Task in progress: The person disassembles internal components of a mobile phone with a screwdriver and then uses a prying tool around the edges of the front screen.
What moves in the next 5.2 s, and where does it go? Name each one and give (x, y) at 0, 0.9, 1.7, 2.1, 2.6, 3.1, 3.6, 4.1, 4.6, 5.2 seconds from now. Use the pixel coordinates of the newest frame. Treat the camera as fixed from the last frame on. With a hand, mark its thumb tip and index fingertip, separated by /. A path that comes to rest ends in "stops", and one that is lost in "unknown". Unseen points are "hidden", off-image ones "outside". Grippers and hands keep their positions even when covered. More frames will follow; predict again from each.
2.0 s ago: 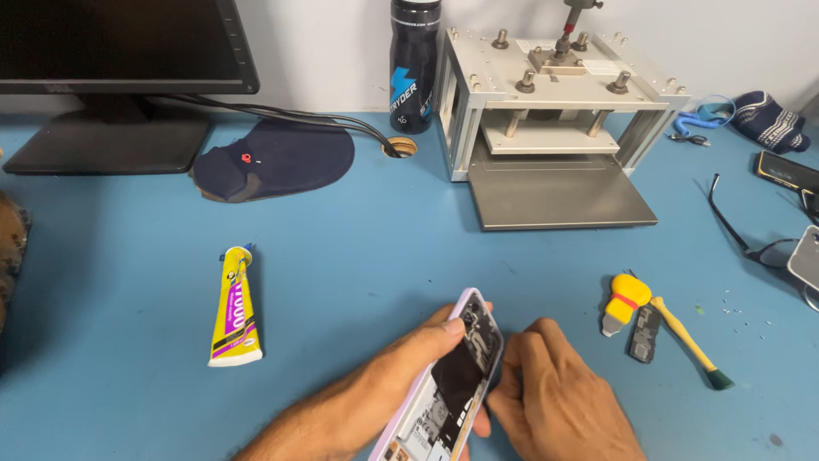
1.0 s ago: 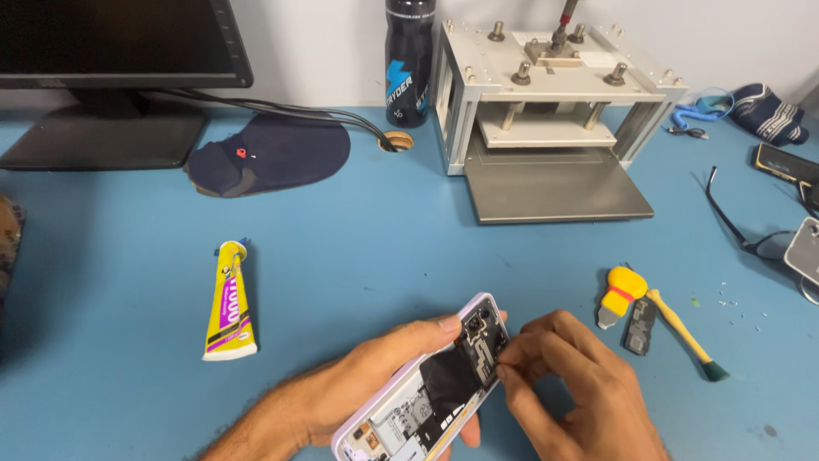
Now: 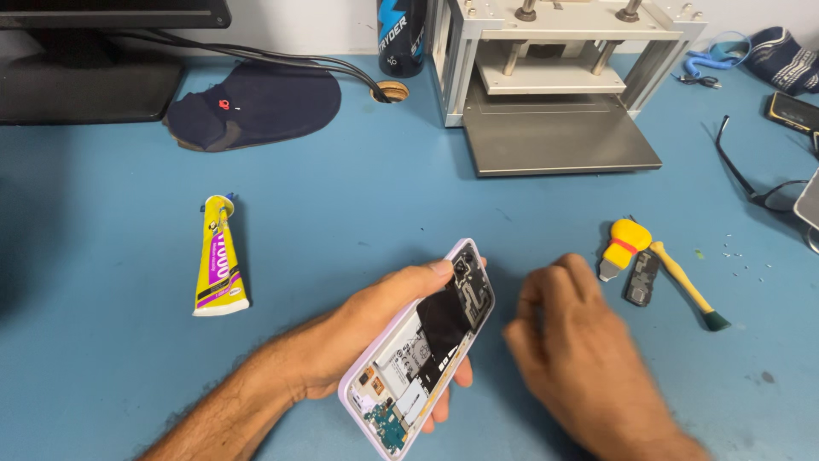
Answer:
opened lavender smartphone: (418, 350) (415, 360) (419, 363) (416, 359) (418, 361) (419, 361) (420, 363) (436, 374) stops
yellow screwdriver with green cap: (682, 278) (682, 278) (682, 278) (682, 278) (682, 278) (682, 278) (690, 283) (738, 254) (633, 334) (596, 328)
black motherboard cover with foil sheet: (458, 305) (464, 318) (466, 324) (461, 318) (467, 324) (468, 328) (474, 341) (486, 358) (492, 358) (488, 365)
left hand: (442, 264)/(462, 365) (444, 275)/(462, 385) (447, 285)/(462, 366) (443, 273)/(467, 369) (445, 282)/(468, 372) (448, 285)/(467, 371) (449, 294)/(470, 358) (458, 360)/(486, 346) (458, 352)/(499, 343) (458, 363)/(488, 352)
right hand: (520, 321)/(534, 302) (501, 344)/(516, 314) (506, 327)/(515, 309) (517, 330)/(531, 298) (536, 320)/(536, 299) (543, 308)/(550, 295) (664, 282)/(657, 255) (768, 276)/(772, 285) (636, 324)/(649, 293) (606, 326)/(626, 262)

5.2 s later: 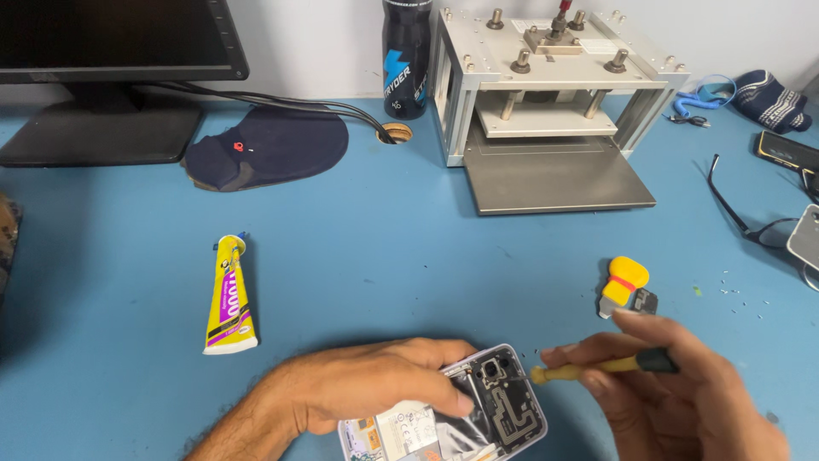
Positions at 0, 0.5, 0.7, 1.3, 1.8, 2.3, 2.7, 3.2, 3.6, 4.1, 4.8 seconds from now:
yellow screwdriver with green cap: (592, 369) (560, 352) (545, 340) (552, 343) (560, 354) (558, 343) (623, 331) (590, 332) (604, 346) stops
left hand: (459, 403)/(489, 392) outside/(487, 397) (442, 460)/(484, 406) (453, 458)/(490, 401) (461, 457)/(491, 409) (458, 456)/(487, 408) (459, 456)/(491, 406) (444, 454)/(503, 392) (423, 456)/(500, 389) (423, 460)/(496, 397) (424, 459)/(499, 386)
right hand: (603, 366)/(619, 304) (535, 364)/(555, 302) (540, 367)/(537, 303) (562, 352)/(568, 284) (567, 348)/(575, 287) (570, 349)/(582, 285) (639, 333)/(672, 269) (587, 375)/(585, 360) (512, 403)/(519, 394) (501, 398)/(519, 376) (530, 403)/(540, 375)

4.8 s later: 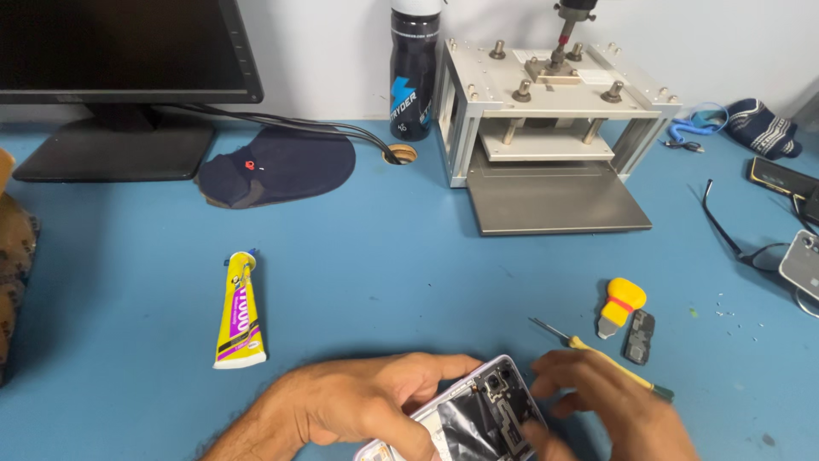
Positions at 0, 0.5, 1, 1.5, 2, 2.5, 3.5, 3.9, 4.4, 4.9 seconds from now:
opened lavender smartphone: (448, 430) (459, 430) (462, 430) (475, 421) (484, 414) (480, 413) (489, 402) (488, 413) (485, 422) (493, 421)
black motherboard cover with foil sheet: (489, 415) (490, 410) (492, 412) (502, 403) (507, 393) (497, 386) (501, 367) (500, 381) (522, 387) (612, 352)
left hand: outside/(502, 399) outside/(507, 400) outside/(509, 405) (457, 453)/(505, 385) (460, 459)/(512, 370) (459, 443)/(506, 366) (474, 453)/(505, 337) (473, 456)/(522, 359) (473, 453)/(518, 367) (474, 446)/(500, 367)
right hand: (532, 416)/(542, 389) (530, 426)/(525, 396) (521, 425)/(535, 417) (565, 445)/(582, 406) (534, 436)/(562, 389) (535, 414)/(538, 376) (542, 404)/(560, 350) (543, 416)/(551, 356) (563, 404)/(557, 366) (656, 370)/(652, 336)

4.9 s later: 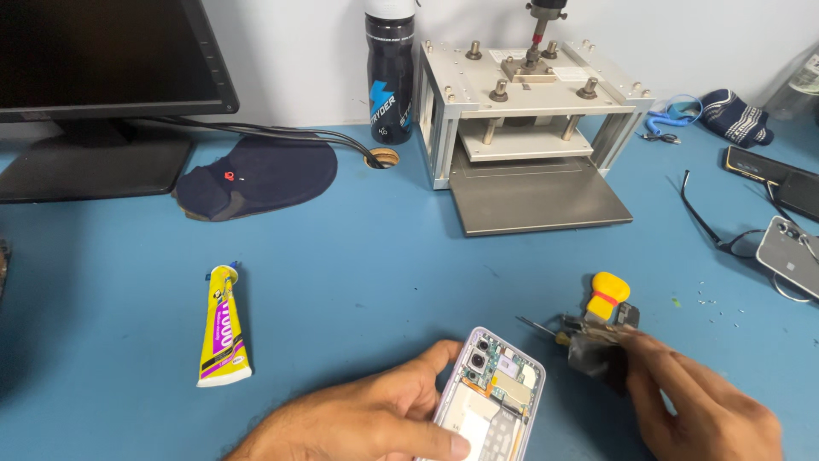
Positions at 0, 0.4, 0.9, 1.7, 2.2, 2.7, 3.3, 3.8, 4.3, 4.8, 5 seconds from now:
opened lavender smartphone: (477, 423) (474, 429) (474, 438) (463, 438) (476, 437) (471, 439) stops
yellow screwdriver with green cap: (564, 338) (564, 338) (587, 354) (612, 371) (708, 354) (573, 375) (573, 375) (566, 374) (540, 363) (552, 369) (552, 375)
black motherboard cover with foil sheet: (594, 346) (567, 340) stops
left hand: (458, 450)/(484, 367) (450, 446)/(489, 381) (451, 454)/(508, 406) outside/(492, 393) outside/(490, 401) outside/(496, 407) outside/(500, 410) outside/(497, 408) outside/(484, 403) outside/(495, 404) outside/(486, 405)
right hand: (636, 361)/(630, 328) (556, 411)/(562, 385) (569, 409)/(568, 388) (634, 395)/(641, 379) (747, 325)/(743, 313) (586, 366)/(627, 324) (584, 367)/(625, 327) (558, 381)/(602, 328) (544, 381)/(566, 319) (574, 370)/(578, 320) (575, 371)/(576, 323)

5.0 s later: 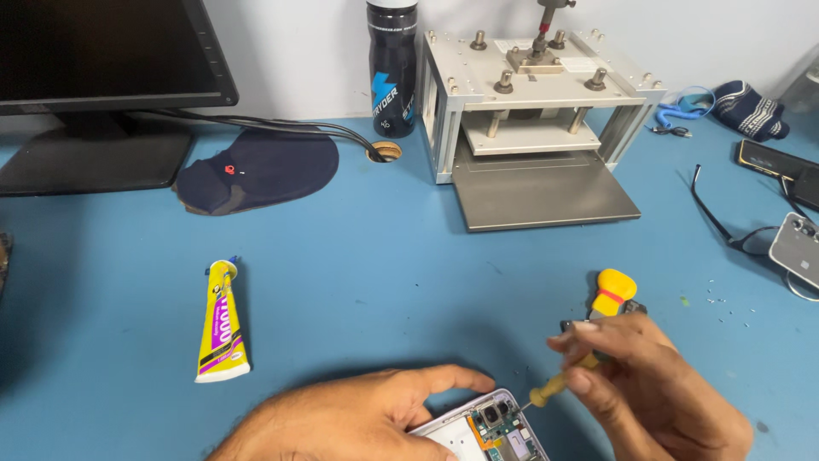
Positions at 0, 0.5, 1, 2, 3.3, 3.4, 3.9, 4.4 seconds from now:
opened lavender smartphone: (473, 439) (464, 451) outside (449, 438) (450, 405) (453, 410) (449, 402) (449, 284)
yellow screwdriver with green cap: (563, 379) (569, 370) (567, 368) (560, 365) (564, 345) (573, 341) (742, 398) (666, 401)
left hand: outside/(493, 403) outside/(490, 391) outside/(486, 383) (454, 440)/(461, 385) (460, 394)/(468, 334) (469, 448)/(482, 331) outside/(455, 341) (439, 339)/(448, 241)
right hand: (585, 369)/(586, 320) (586, 374)/(592, 321) (576, 379)/(584, 317) (562, 364)/(571, 302) (560, 358)/(565, 276) (577, 355)/(588, 268) (732, 386)/(803, 380) outside/(524, 444)

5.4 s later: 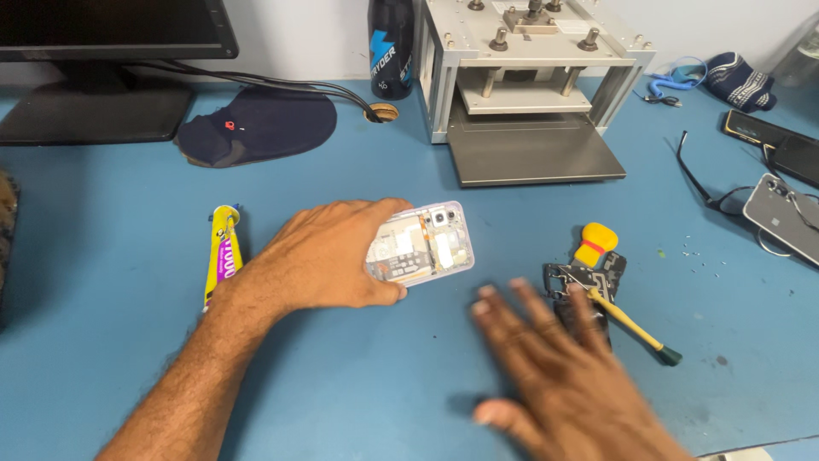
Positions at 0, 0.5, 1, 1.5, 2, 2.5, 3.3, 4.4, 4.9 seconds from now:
opened lavender smartphone: (399, 248) (428, 298) (444, 314) (442, 317) (444, 317) (441, 318) (442, 320) (442, 329) (451, 296)
left hand: (399, 299)/(407, 213) (421, 349)/(441, 261) (429, 374)/(457, 289) (430, 377)/(450, 275) (434, 376)/(440, 281) (431, 375)/(438, 278) (431, 377)/(434, 286) (433, 323)/(442, 287) (441, 299)/(436, 255)
right hand: (481, 417)/(486, 307) (559, 324)/(558, 294) (525, 299)/(527, 287) (501, 300)/(514, 286) (504, 301)/(512, 286) (505, 297)/(514, 291) (494, 296)/(513, 299) (605, 322)/(601, 306) (654, 315)/(677, 285)

